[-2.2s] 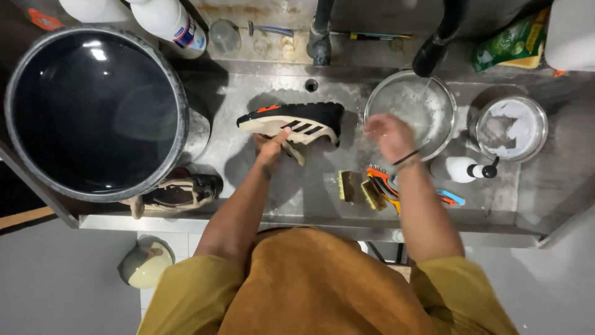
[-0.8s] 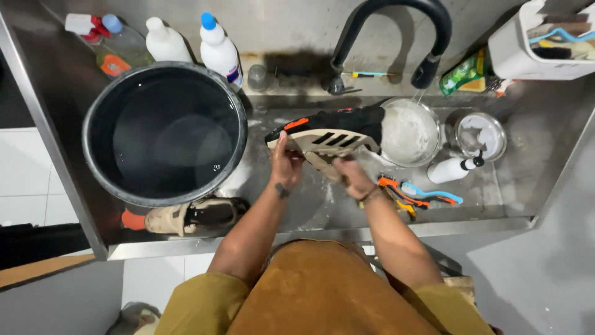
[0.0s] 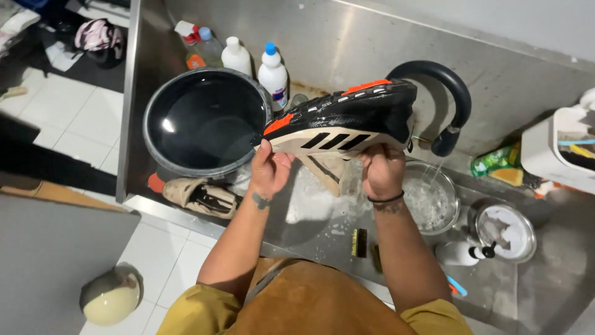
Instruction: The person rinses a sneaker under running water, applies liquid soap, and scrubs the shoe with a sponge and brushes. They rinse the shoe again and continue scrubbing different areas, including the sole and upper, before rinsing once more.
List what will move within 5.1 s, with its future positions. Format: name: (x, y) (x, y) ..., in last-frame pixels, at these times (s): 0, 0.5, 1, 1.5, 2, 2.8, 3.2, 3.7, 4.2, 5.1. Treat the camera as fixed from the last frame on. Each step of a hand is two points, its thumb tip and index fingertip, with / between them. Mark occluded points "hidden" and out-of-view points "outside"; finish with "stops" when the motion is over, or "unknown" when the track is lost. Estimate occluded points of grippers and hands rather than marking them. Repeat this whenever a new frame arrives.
beige and black sneaker: (339, 126) (329, 130) (335, 127) (337, 121) (342, 124) (339, 123) (348, 132) (349, 142) (352, 146) (361, 149)
black insole with blue logo: hidden hidden hidden hidden (355, 87) (339, 87) (343, 103) (343, 115) (343, 121) (356, 126)
left hand: (267, 142)/(280, 129) (289, 165)/(279, 144) (291, 160)/(291, 155) (298, 153)/(300, 167) (302, 150)/(334, 172) (303, 154)/(332, 173) (309, 161)/(334, 182) (314, 164)/(338, 187) (315, 163)/(337, 187) (320, 162)/(338, 189)
right hand: (373, 144)/(370, 151) (361, 139)/(356, 145) (362, 129)/(356, 133) (374, 116)/(365, 119) (398, 132)/(394, 120) (349, 171)/(376, 136) (349, 176)/(387, 137) (354, 171)/(388, 143) (358, 174)/(390, 152) (377, 165)/(401, 156)

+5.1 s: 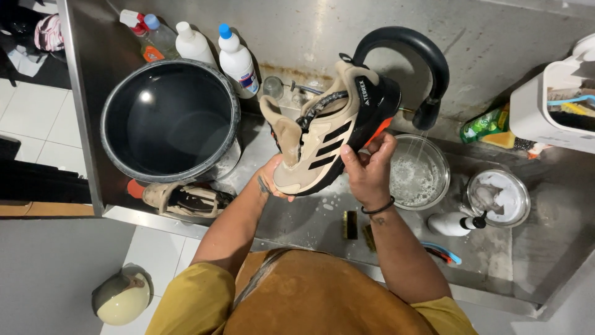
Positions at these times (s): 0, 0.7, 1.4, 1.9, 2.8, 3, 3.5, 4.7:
beige and black sneaker: (333, 130) (334, 133) (330, 133) (333, 123) (297, 159) (296, 161) (298, 159) (302, 172)
black insole with blue logo: (325, 105) (346, 103) (342, 102) (359, 109) (330, 134) (325, 138) (375, 135) (407, 117)
left hand: (295, 148)/(316, 174) (285, 150)/(306, 176) (284, 152)/(306, 175) (292, 156)/(293, 175) (287, 129)/(277, 112) (280, 123)/(267, 115) (306, 167)/(286, 132) (286, 206)/(271, 175)
right hand: (348, 147)/(374, 135) (332, 162)/(367, 131) (321, 180)/(368, 136) (378, 127)/(373, 118) (322, 156)/(322, 152) (336, 151)/(337, 141) (391, 126)/(388, 126) (434, 187)/(453, 179)

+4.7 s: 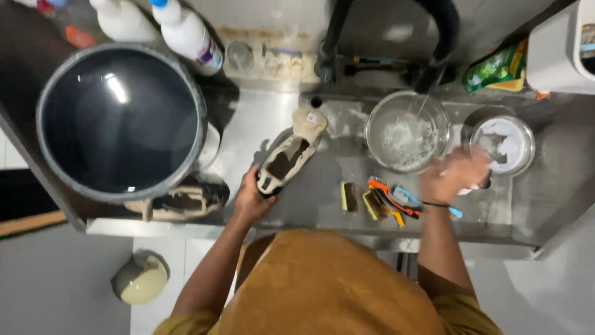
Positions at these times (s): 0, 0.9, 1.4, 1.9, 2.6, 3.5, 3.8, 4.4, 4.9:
beige and black sneaker: (290, 156) (304, 155) (303, 155) (302, 154) (305, 155) (295, 151) (288, 147) (288, 142) (291, 146)
white pump bottle: (465, 184) (377, 194) (331, 187) (366, 198) (459, 180) stops
light blue brush: (420, 202) (420, 202) (420, 202) (420, 202) (420, 202) (412, 145) (307, 149) (292, 135) (294, 140)
left hand: (279, 197)/(257, 165) (306, 155)/(307, 121) (299, 158)/(304, 123) (308, 154)/(298, 128) (283, 142)/(306, 155) (274, 158)/(260, 143) (272, 145)/(278, 112) (275, 142)/(278, 124) (280, 142)/(276, 123)
right hand: (436, 156)/(458, 146) (390, 183)/(409, 167) (318, 164)/(319, 146) (375, 192)/(389, 170) (463, 204)/(474, 190) (424, 163)/(419, 150) (325, 162)/(321, 159) (301, 149)/(304, 150) (302, 154)/(304, 154)

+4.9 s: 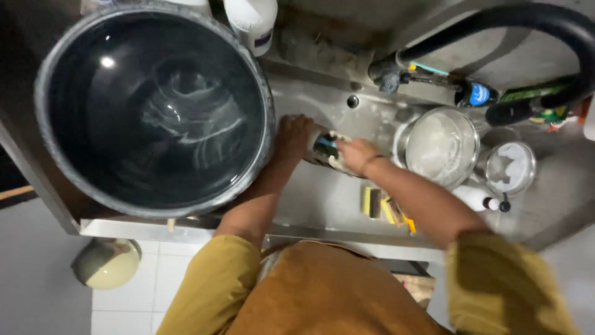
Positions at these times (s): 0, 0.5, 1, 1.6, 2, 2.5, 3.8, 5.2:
beige and black sneaker: (325, 149) (333, 157) (334, 149) (333, 154) (328, 151) (335, 156) (329, 143) (339, 149)
light blue brush: (333, 144) (357, 166) (358, 161) (347, 164) (328, 146) (345, 145) (432, 152) (339, 138)
left hand: (313, 143)/(312, 121) (317, 146)/(317, 123) (314, 143)/(315, 126) (313, 147)/(316, 121) (313, 150)/(317, 123) (316, 155)/(319, 125) (313, 188)/(296, 152) (335, 157)/(319, 118)
right hand: (341, 161)/(341, 159) (366, 167)/(362, 167) (361, 170)/(359, 168) (350, 161)/(345, 164) (341, 159)/(341, 160) (362, 162)/(359, 158) (451, 165)/(438, 155) (341, 161)/(338, 152)

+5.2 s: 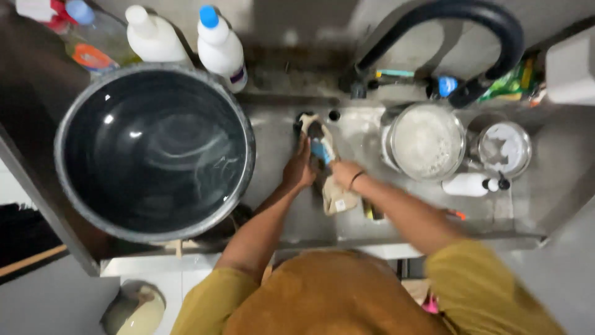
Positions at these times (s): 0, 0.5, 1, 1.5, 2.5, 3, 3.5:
light blue brush: (324, 154) (313, 155) (321, 143) (330, 145) (409, 174) (366, 185) (339, 176)
left hand: (321, 170)/(301, 138) (311, 175)/(305, 138) (310, 138)/(303, 136) (318, 172)/(316, 141) (324, 168)/(299, 159) (310, 184)/(308, 163) (276, 172)/(294, 163)
right hand: (329, 175)/(326, 167) (324, 167)/(322, 165) (327, 163)/(325, 160) (337, 165)/(335, 163) (417, 177)/(406, 173) (389, 187)/(377, 180) (347, 181)/(345, 186)

